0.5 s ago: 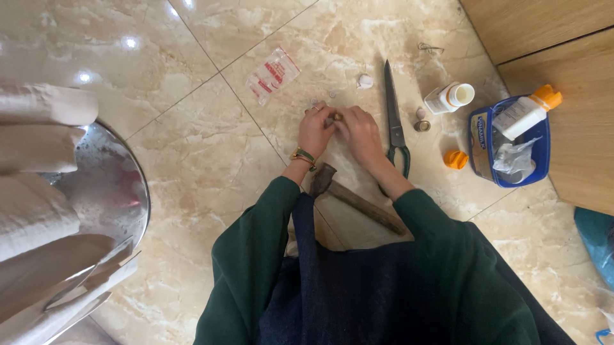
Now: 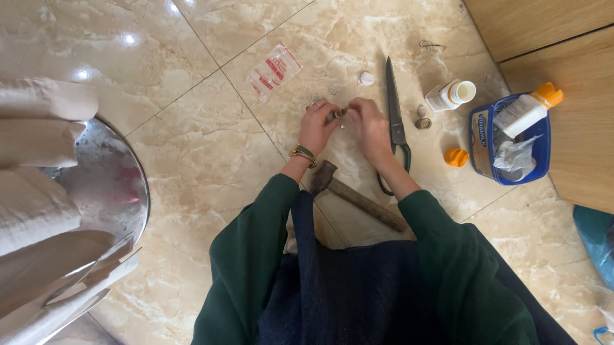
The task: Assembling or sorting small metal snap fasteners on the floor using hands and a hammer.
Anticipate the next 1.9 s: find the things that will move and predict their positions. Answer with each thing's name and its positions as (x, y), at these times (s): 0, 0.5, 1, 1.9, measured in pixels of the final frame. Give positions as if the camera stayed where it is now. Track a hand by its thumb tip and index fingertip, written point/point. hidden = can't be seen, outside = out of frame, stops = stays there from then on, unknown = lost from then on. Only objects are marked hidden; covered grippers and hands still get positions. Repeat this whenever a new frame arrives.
small dark metal die piece: (343, 111) (350, 117) (360, 119) hidden
right hand: (350, 111)/(351, 103) (346, 119)/(345, 108) (359, 121)/(358, 113) (342, 112)/(337, 107)

